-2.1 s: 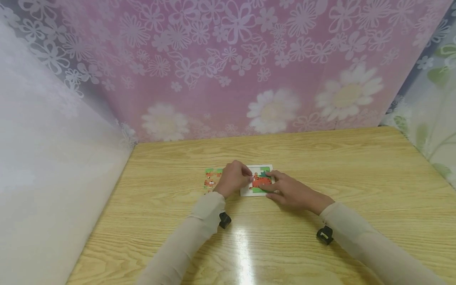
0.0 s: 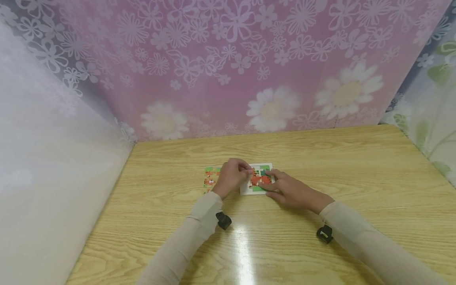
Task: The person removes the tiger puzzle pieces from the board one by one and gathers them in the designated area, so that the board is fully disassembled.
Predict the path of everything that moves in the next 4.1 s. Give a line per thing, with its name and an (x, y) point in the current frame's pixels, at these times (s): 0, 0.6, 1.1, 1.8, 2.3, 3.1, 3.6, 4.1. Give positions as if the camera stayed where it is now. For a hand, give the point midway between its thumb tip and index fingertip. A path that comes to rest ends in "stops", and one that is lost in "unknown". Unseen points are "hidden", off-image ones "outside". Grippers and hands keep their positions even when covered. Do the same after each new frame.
orange tiger puzzle piece: (256, 179) (236, 177) (226, 179) (222, 182) stops
left hand: (257, 172) (238, 171) (228, 173) (225, 177) (225, 178) (229, 177) (246, 181) (258, 186)

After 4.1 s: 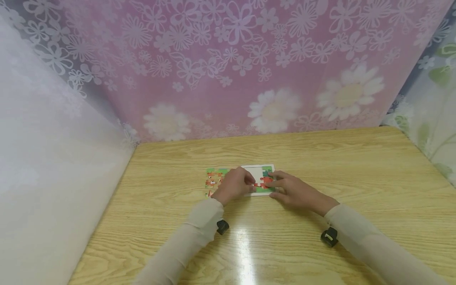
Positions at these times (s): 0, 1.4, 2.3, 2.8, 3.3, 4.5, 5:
green and orange edge puzzle piece: (259, 188) (259, 189) (241, 187) (229, 192) (227, 194) stops
left hand: (260, 187) (261, 185) (241, 182) (229, 188) (228, 191) (252, 180) (267, 175)

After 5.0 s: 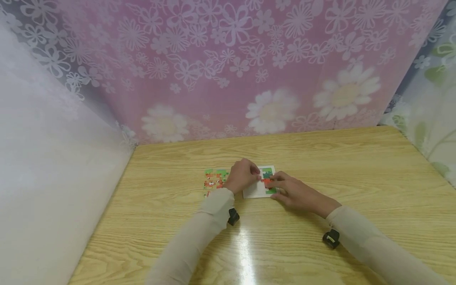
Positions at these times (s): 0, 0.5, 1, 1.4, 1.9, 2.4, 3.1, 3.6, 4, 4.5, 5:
green and teal corner puzzle piece: (267, 173) (267, 173) (267, 173) (267, 173) (268, 171) (268, 170) (254, 167) (235, 169) (233, 171) stops
left hand: (265, 175) (268, 176) (268, 176) (268, 175) (269, 174) (270, 173) (255, 167) (236, 170) (234, 174) (236, 174) (242, 171)

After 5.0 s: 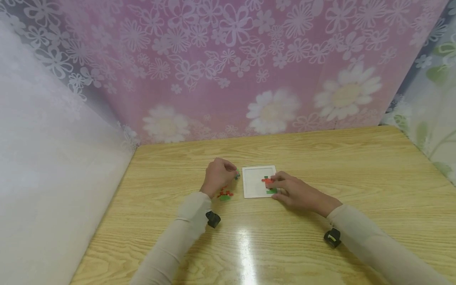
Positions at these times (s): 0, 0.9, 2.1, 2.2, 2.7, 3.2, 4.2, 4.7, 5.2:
orange and dark green edge puzzle piece: (268, 181) (268, 181) (263, 176) (260, 174) (243, 176) (238, 184) (238, 185) stops
left hand: (243, 171) (268, 181) (262, 175) (260, 174) (243, 176) (238, 182) (240, 184) (269, 188) (276, 189)

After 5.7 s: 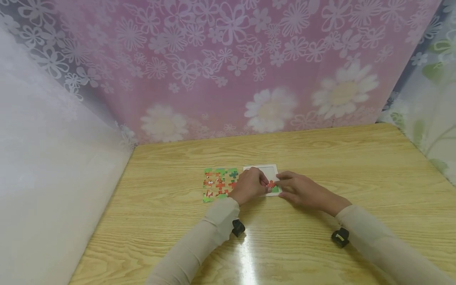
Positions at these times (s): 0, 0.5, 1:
green and orange corner puzzle piece: (274, 188) (273, 187) (261, 184)
left hand: (273, 188) (273, 185) (262, 181)

